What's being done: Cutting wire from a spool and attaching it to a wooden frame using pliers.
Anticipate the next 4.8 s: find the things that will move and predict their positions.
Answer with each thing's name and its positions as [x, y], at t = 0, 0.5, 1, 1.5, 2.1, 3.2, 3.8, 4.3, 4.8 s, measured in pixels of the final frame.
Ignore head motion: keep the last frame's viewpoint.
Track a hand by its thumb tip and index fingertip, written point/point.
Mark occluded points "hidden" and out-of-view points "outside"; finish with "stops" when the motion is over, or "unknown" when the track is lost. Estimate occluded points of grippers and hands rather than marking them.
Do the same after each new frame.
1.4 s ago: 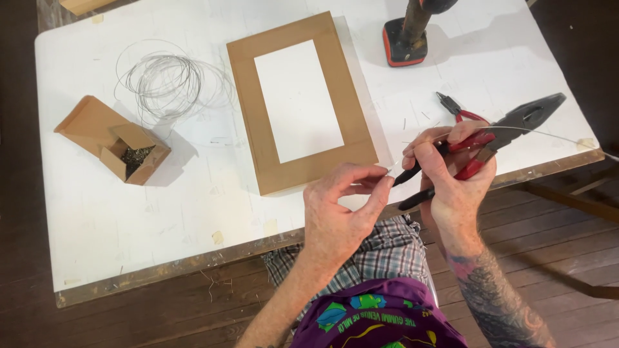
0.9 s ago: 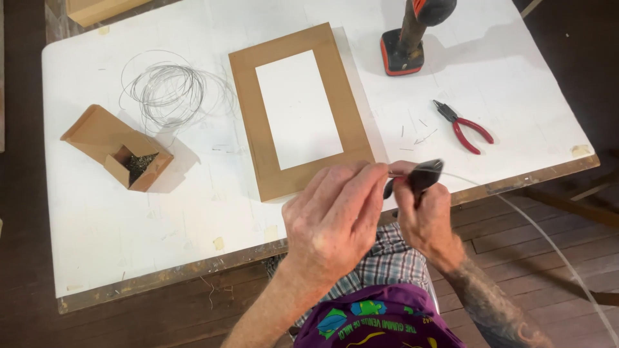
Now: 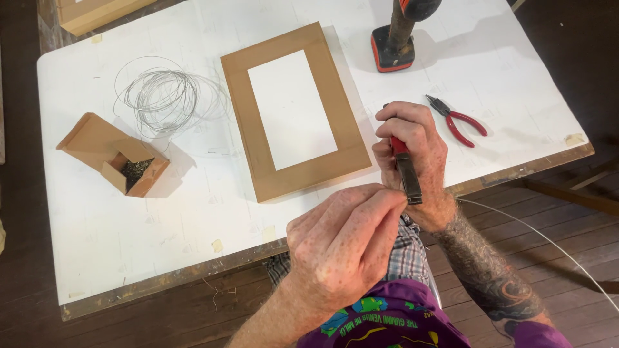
large pliers with red and black handles: [405, 166] [409, 176] [403, 179] [402, 183] [390, 191] [389, 171] [457, 81] [431, 59] hidden
cut length of thin wire: [527, 226] [530, 223] [528, 228] [529, 220] [516, 208] [484, 201] [272, 142] [230, 137] [197, 116]
left hand: [398, 198]/[397, 196] [401, 212]/[403, 212] [399, 216]/[402, 215] [397, 209]/[405, 216] [383, 221]/[395, 227] [377, 206]/[379, 206] [218, 195]/[216, 194] [226, 205]/[225, 203] [249, 224]/[246, 221]
right hand: [390, 132]/[384, 130] [364, 141]/[385, 145] [360, 149]/[375, 151] [355, 154]/[371, 158] [357, 152]/[360, 166] [370, 146]/[384, 141] [465, 75]/[489, 83] unknown

